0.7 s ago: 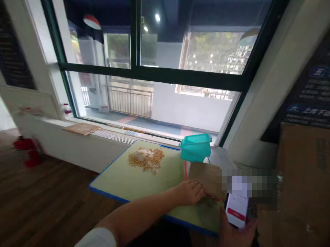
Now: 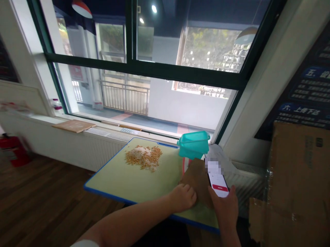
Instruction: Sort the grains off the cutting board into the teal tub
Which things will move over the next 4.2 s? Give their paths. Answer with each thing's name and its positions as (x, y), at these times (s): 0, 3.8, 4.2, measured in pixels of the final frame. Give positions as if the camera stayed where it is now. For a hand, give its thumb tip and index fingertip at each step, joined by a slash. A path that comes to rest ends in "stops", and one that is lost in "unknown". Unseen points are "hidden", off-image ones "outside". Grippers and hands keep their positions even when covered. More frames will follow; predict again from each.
brown cardboard sheet: (199, 181) (110, 140) (17, 179)
teal plastic tub: (194, 143) hidden (91, 211)
smartphone: (217, 178) (206, 182) (206, 182)
left hand: (193, 199)/(191, 198) (99, 156)/(106, 148) (2, 216)/(18, 211)

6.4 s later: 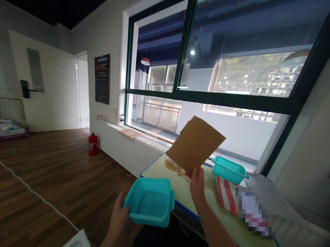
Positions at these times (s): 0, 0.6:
brown cardboard sheet: (195, 145) (216, 191)
teal plastic tub: (150, 201) (137, 212)
left hand: (131, 207)/(125, 190) (118, 217)/(120, 201)
right hand: (194, 166)/(193, 169) (227, 200)/(227, 200)

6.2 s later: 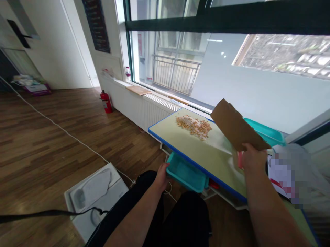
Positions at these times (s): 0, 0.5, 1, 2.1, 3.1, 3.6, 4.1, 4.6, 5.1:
brown cardboard sheet: hidden (226, 135) hidden hidden (224, 138) (223, 139) (222, 141) (220, 142) (218, 143)
teal plastic tub: (187, 173) (183, 173) (184, 176) (181, 171) (179, 169) (182, 169) (185, 171) (182, 169) (185, 172)
pile of mixed grains: (194, 126) (194, 126) hidden hidden (189, 125) (189, 124) stops
left hand: (169, 163)/(170, 164) (163, 163)/(168, 165) (164, 163)/(169, 166) (160, 161)/(162, 163) (159, 160)/(162, 162) (162, 160)/(165, 163) (165, 162)/(167, 165) (164, 161)/(165, 164) (166, 164)/(166, 167)

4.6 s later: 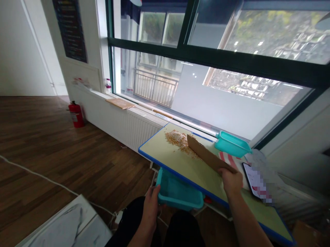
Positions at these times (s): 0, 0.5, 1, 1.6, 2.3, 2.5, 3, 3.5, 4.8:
brown cardboard sheet: (209, 156) (208, 157) (209, 161) (209, 167) (209, 173) (211, 175) (212, 181) (212, 186) (171, 143)
teal plastic tub: (179, 190) (182, 193) (177, 190) (178, 189) (176, 188) (175, 187) (173, 187) (174, 187) (168, 183)
left hand: (159, 185)/(160, 187) (161, 188)/(160, 191) (157, 185)/(157, 190) (157, 185)/(157, 190) (157, 185)/(155, 189) (156, 185)/(155, 189) (155, 186)/(155, 189) (156, 186)/(155, 189) (150, 181)/(150, 186)
right hand: (220, 168)/(220, 166) (220, 170)/(219, 168) (218, 173)/(220, 167) (218, 182)/(218, 181) (216, 187)/(218, 186) (216, 191)/(218, 188) (216, 198)/(218, 194) (215, 206)/(217, 202) (185, 147)/(185, 143)

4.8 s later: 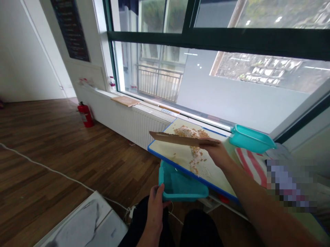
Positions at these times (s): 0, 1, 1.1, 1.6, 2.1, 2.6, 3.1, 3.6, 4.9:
brown cardboard sheet: (183, 140) (175, 144) (177, 145) (182, 149) (188, 158) (194, 168) (197, 171) (199, 174) (176, 139)
teal plastic tub: (182, 183) (178, 182) (172, 180) (175, 181) (188, 188) (194, 191) (197, 192) (198, 194) (192, 186)
left hand: (163, 182)/(162, 186) (157, 181)/(158, 185) (153, 180)/(154, 183) (154, 182)/(156, 183) (166, 183)/(166, 188) (169, 185)/(171, 188) (173, 186)/(173, 191) (175, 187)/(174, 191) (170, 184)/(171, 187)
right hand: (199, 145)/(198, 140) (192, 144)/(191, 141) (192, 145)/(192, 143) (194, 141)/(198, 142) unknown

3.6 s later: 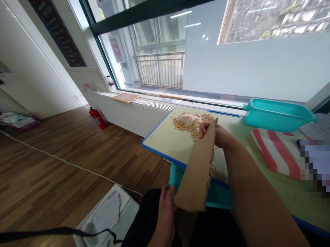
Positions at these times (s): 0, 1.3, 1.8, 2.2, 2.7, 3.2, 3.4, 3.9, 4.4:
brown cardboard sheet: (199, 169) (170, 131) (176, 129) (176, 114) (172, 121) (176, 128) (178, 133) (185, 145) (183, 151)
teal plastic tub: (201, 189) (192, 181) (191, 180) (188, 177) (185, 176) (172, 171) (172, 171) (179, 178) (185, 180)
pile of mixed grains: (191, 123) (191, 122) (191, 122) (191, 122) (195, 132) (186, 124) (185, 124) (187, 127) (187, 127)
left hand: (173, 184)/(175, 186) (167, 181)/(170, 183) (164, 180)/(168, 184) (162, 176)/(166, 180) (161, 175)/(164, 180) (150, 173)/(155, 177) (149, 173)/(155, 177) (155, 175)/(159, 179) (160, 176)/(164, 182)
right hand: (201, 132)/(205, 133) (189, 126)/(191, 127) (195, 126)/(194, 122) (194, 122)/(195, 123) (189, 124)/(189, 123) (192, 129)/(190, 128) (193, 133)/(194, 134) (200, 143)/(201, 139) (205, 152)/(203, 147)

